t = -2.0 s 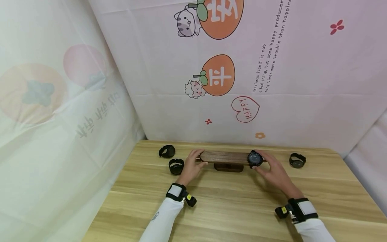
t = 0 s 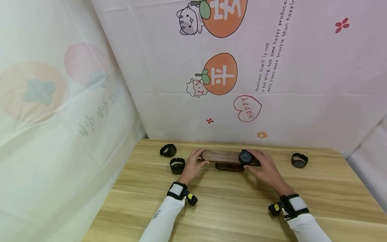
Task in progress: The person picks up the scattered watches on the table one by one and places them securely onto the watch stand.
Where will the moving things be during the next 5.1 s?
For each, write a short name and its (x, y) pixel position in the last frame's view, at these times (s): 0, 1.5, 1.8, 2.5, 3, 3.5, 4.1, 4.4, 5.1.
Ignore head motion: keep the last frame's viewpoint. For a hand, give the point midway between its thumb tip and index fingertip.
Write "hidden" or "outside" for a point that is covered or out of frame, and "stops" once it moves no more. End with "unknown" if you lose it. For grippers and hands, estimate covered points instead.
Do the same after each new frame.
chunky black sports watch: (245, 157) (239, 157) stops
left hand: (212, 155) (212, 155) (212, 155) (212, 155) (212, 156) (211, 155) (209, 156) (207, 158) (208, 167)
right hand: (249, 158) (243, 158) (243, 158) (241, 157) (241, 157) (247, 158) (265, 160) (278, 163) (296, 165)

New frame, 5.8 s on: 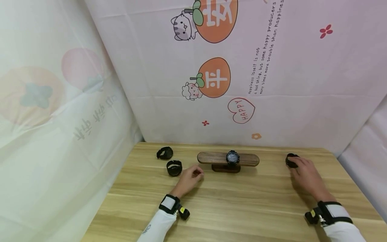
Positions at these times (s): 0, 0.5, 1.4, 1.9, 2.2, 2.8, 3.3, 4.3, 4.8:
slim black round watch: (292, 161) (293, 162) (292, 164) (291, 166) (288, 168) (284, 169) (281, 170) (273, 172) (268, 174)
left hand: (207, 174) (208, 175) (209, 177) (210, 177) (210, 177) (210, 177) (211, 178) (214, 178) (218, 177)
right hand: (294, 164) (300, 165) (298, 166) (297, 168) (295, 168) (291, 167) (287, 167) (278, 168) (273, 170)

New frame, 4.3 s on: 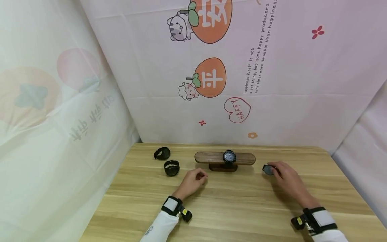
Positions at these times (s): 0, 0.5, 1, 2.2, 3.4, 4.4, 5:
slim black round watch: (268, 170) (264, 172) (259, 173) (246, 177) (236, 181) (232, 179) (231, 177)
left hand: (211, 177) (215, 176) (219, 176) (229, 178) (239, 180) (237, 180) (235, 178)
right hand: (274, 166) (269, 168) (264, 169) (250, 173) (240, 174) (241, 176) (239, 179)

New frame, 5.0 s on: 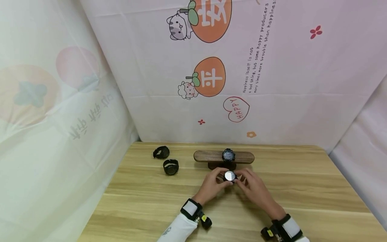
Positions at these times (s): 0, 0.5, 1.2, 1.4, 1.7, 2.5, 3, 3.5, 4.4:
left hand: (235, 177) (232, 175) (230, 175) (230, 175) (230, 176) (232, 176) (232, 177) (232, 177) (212, 158)

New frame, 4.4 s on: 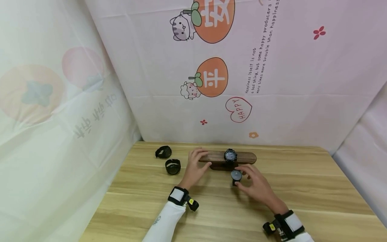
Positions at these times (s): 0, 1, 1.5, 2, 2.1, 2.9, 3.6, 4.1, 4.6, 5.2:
slim black round watch: (236, 175) (251, 170) (258, 166) (260, 162) (260, 162) (258, 159) (255, 158) (254, 158) (252, 157) (250, 157)
left hand: (214, 158) (206, 155) stops
right hand: (239, 176) (254, 170) (261, 166) (263, 163) (264, 162) (262, 160) (261, 159) (258, 158) (257, 158) (254, 157)

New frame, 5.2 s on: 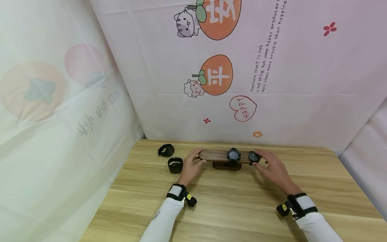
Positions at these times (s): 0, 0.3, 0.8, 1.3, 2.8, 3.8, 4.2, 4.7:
slim black round watch: (254, 157) (252, 157) (248, 156) (246, 156) stops
left hand: (209, 155) (208, 154) (208, 154) (208, 154) (208, 155) (202, 157) (197, 161) (188, 163)
right hand: (258, 157) (256, 157) (252, 157) (250, 156) (249, 156) (258, 160) (261, 163) (263, 171)

